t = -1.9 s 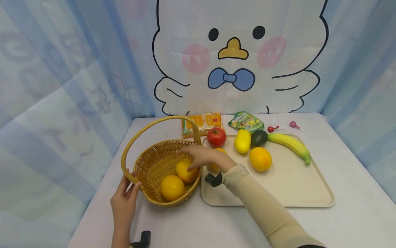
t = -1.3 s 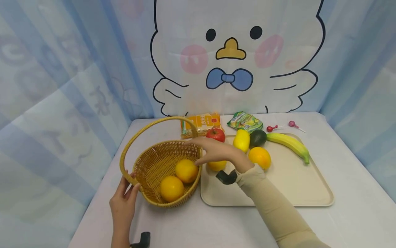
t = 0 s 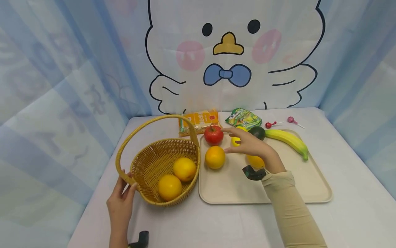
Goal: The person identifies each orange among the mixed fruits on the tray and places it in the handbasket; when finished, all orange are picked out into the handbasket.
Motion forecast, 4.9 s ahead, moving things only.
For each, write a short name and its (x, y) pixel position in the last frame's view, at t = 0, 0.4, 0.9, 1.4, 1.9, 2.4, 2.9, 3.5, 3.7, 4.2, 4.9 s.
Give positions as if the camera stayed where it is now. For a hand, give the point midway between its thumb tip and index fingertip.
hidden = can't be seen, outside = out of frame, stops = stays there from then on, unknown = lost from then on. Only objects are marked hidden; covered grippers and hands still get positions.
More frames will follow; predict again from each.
orange: (215, 157) (215, 157) (215, 157) (215, 157) (215, 157) (213, 158) (214, 157) (214, 145) (214, 144) (209, 144) (200, 147)
right hand: (223, 140) (222, 141) (221, 139) (216, 146) (212, 152) (211, 154) (212, 153) (212, 141) (212, 140) (207, 141) (199, 143)

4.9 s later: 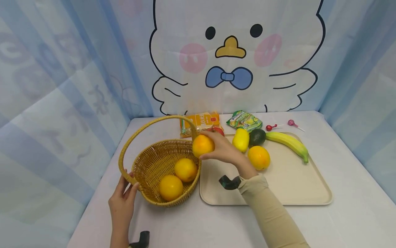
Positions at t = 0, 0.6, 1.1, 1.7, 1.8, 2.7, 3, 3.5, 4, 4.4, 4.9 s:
orange: (203, 147) (196, 148) (188, 149) (175, 154) (174, 154) (166, 151) (161, 153) (154, 156) (149, 163) (149, 163) (149, 158)
right hand: (201, 144) (194, 146) (185, 148) (174, 152) (172, 152) (165, 150) (160, 151) (153, 155) (149, 162) (148, 161) (149, 157)

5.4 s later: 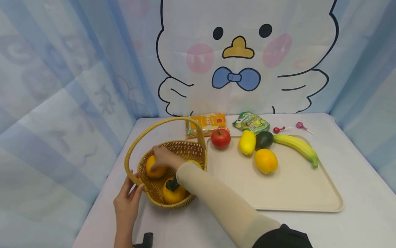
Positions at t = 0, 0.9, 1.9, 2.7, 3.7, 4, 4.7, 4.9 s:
orange: (155, 167) (163, 165) stops
right hand: (153, 161) (155, 158) (160, 151) (213, 151) (269, 145) (270, 149) (266, 156) (266, 156)

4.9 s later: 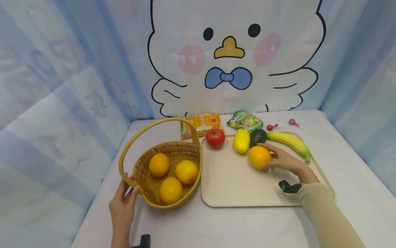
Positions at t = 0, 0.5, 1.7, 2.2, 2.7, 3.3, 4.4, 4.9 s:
orange: (260, 157) (256, 150) (237, 143) (225, 142) (212, 143) (198, 147) (186, 148) (178, 149)
right hand: (260, 153) (256, 148) (238, 141) (226, 140) (214, 141) (200, 145) (189, 146) (179, 146)

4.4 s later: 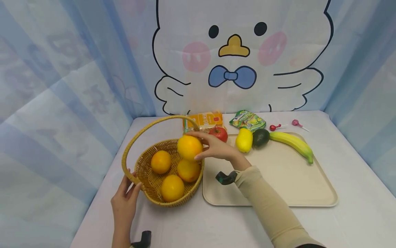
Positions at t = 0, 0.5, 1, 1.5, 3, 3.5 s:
orange: (189, 147) (180, 147) (177, 148) (178, 148) (175, 154) (175, 154)
right hand: (191, 145) (182, 144) (177, 145) (178, 145) (179, 149) (179, 149)

